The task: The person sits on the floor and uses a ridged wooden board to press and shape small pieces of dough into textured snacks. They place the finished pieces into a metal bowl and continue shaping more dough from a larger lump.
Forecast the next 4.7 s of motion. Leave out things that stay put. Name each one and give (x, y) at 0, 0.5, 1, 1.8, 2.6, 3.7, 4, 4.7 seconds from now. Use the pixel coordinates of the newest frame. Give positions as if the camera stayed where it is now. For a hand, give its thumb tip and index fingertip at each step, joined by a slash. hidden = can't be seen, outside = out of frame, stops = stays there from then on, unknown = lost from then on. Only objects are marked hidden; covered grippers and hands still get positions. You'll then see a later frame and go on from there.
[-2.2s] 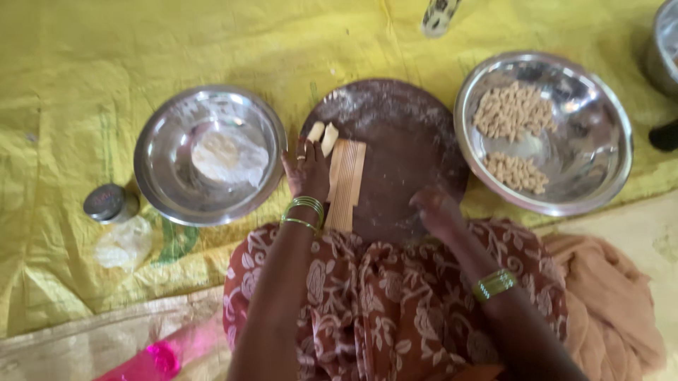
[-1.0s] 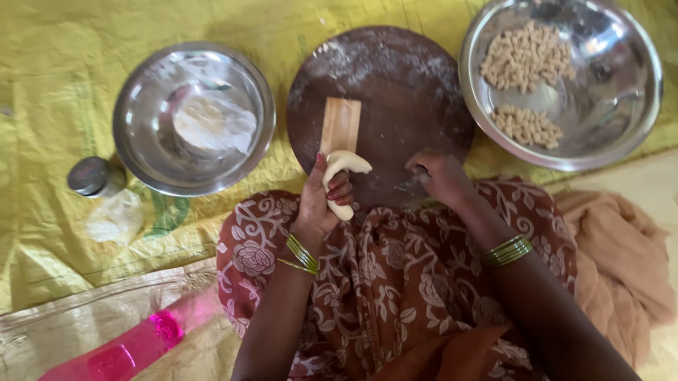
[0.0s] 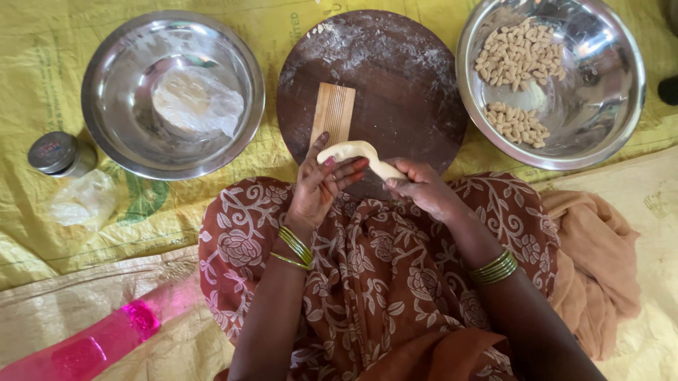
pale piece of dough: (362, 151) (350, 192) (367, 162) (380, 151) (360, 156) (351, 182) (386, 157) (416, 168)
left hand: (330, 158)/(327, 135) (319, 149)/(317, 135) (289, 141)/(290, 127) (277, 133)/(278, 112) (357, 126)/(368, 127) (336, 144)/(341, 150) (410, 152)/(388, 145) (413, 183)/(386, 151)
right hand: (390, 182)/(380, 169) (377, 200)/(368, 189) (435, 147)/(431, 143) (479, 152)/(485, 135) (461, 142)/(432, 128) (391, 172)/(379, 174) (437, 143)/(397, 154) (420, 152)/(413, 146)

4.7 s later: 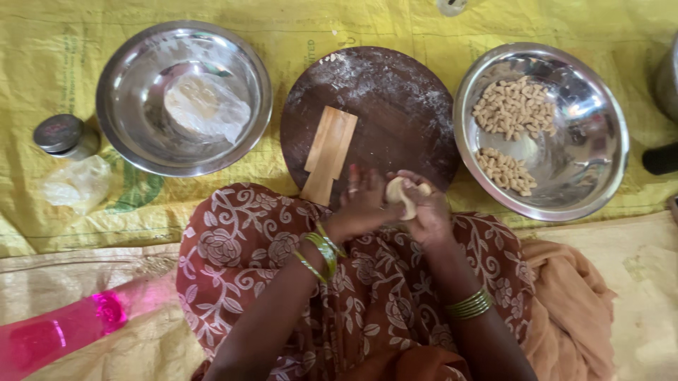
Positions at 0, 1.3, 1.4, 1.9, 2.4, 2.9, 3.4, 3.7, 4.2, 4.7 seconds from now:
pale piece of dough: (403, 197) (477, 172) (491, 179) (441, 185) (409, 204) (372, 164) (369, 163) (362, 145) (361, 137) (365, 147)
ridged wooden paddle board: (329, 151) (329, 151) (329, 151) (329, 151) (299, 133) (297, 135) (303, 129) (309, 130) (310, 129) (317, 137)
left hand: (398, 209)/(376, 177) (388, 162)/(356, 128) (404, 190)/(394, 153) (346, 191)/(344, 177) (296, 154)/(294, 145) (293, 157)/(290, 148) (296, 149)/(292, 142) (302, 146)/(284, 141) (309, 155)/(288, 135) (302, 159)/(287, 144)
right hand: (407, 182)/(401, 175) (499, 173)/(482, 159) (522, 174)/(488, 163) (444, 173)/(448, 154) (441, 176)/(412, 194) (395, 166)/(383, 166) (361, 175)/(381, 149) (359, 152)/(363, 141) (348, 121)/(361, 123) (339, 175)/(357, 139)

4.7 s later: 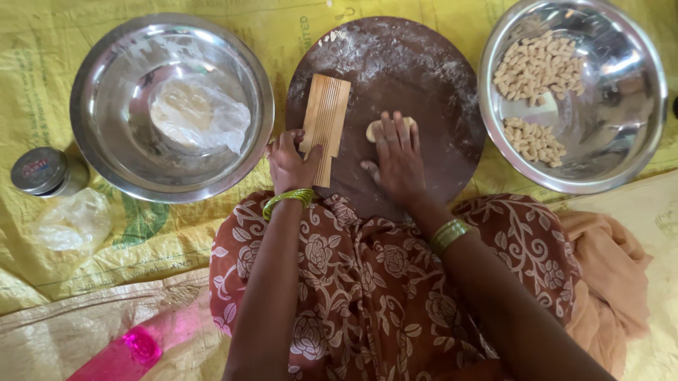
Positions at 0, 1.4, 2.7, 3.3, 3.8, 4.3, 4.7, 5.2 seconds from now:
pale piece of dough: (388, 129) (371, 95) (378, 112) (364, 117) (398, 154) (377, 137) (372, 109) (391, 159)
left hand: (319, 149)/(300, 135) (336, 155)/(302, 122) (336, 162)/(303, 126) (336, 165)/(303, 126) (337, 160)/(305, 126) (332, 161)/(305, 127) stops
right hand: (361, 162)/(378, 121) (367, 108)/(383, 87) (381, 113)/(381, 104) (357, 120)/(367, 94) (395, 175)/(395, 172) (379, 135)/(379, 111) (375, 99)/(383, 92) (404, 182)/(386, 170)

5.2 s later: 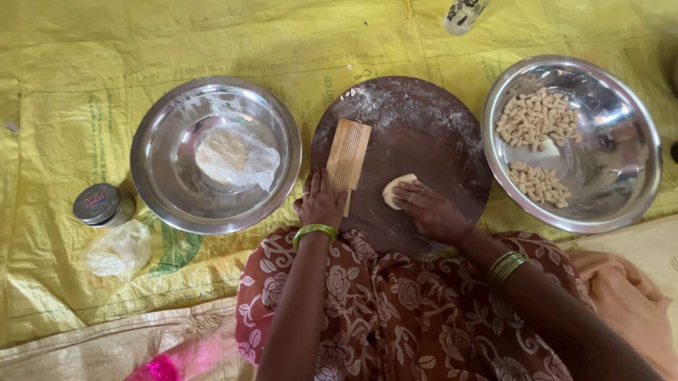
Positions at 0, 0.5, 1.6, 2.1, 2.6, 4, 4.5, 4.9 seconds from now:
pale piece of dough: (398, 190) (417, 183) (400, 181) (389, 180) (385, 133) (385, 148) (392, 169) (407, 189)
right hand: (412, 211)/(395, 200) (406, 198)/(417, 187) (398, 204)/(396, 191) (387, 191)/(388, 168) (392, 133)/(391, 124) (387, 141)/(391, 137) (384, 198)/(372, 180) (395, 217)/(400, 210)

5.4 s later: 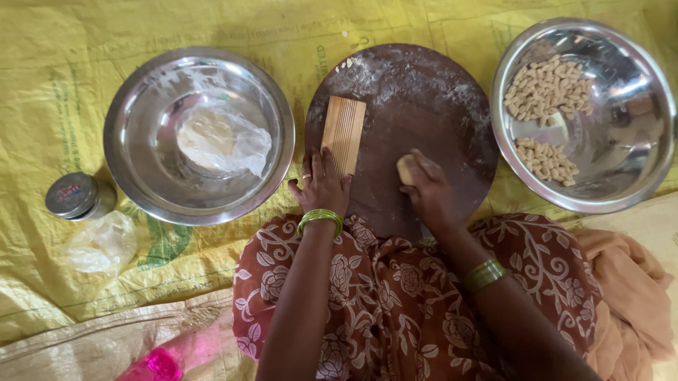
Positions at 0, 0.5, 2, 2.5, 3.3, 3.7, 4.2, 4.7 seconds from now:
pale piece of dough: (408, 169) (388, 132) (396, 124) (399, 161) (400, 173) (395, 129) (409, 161) (428, 185)
right hand: (403, 188)/(409, 162) (385, 118)/(401, 121) (394, 124)/(406, 117) (406, 180)/(392, 165) (400, 181)/(392, 165) (389, 135)/(398, 127) (391, 183)/(396, 182) (419, 199)/(438, 171)

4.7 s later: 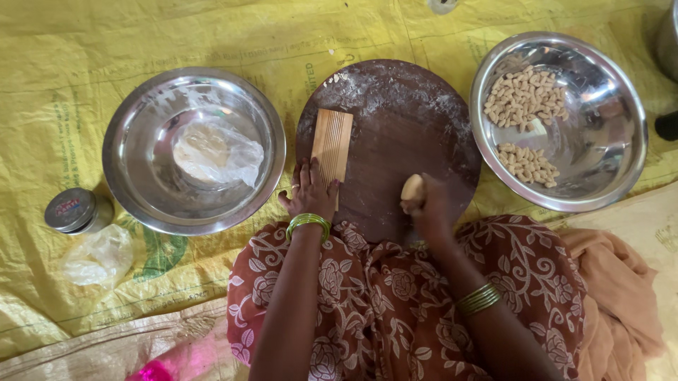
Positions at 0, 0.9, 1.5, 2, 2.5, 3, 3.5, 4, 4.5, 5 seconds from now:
pale piece of dough: (413, 189) (367, 160) (420, 193) (380, 183) (370, 152) (399, 191) (424, 185) (378, 153) (375, 170) (413, 193)
right hand: (405, 203)/(422, 175) (368, 165)/(377, 162) (412, 205)/(429, 193) (383, 194)/(379, 173) (370, 154)/(370, 143) (413, 211)/(398, 207) (413, 199)/(435, 175) (389, 148)/(389, 142) (380, 175)/(376, 152) (402, 207)/(410, 192)

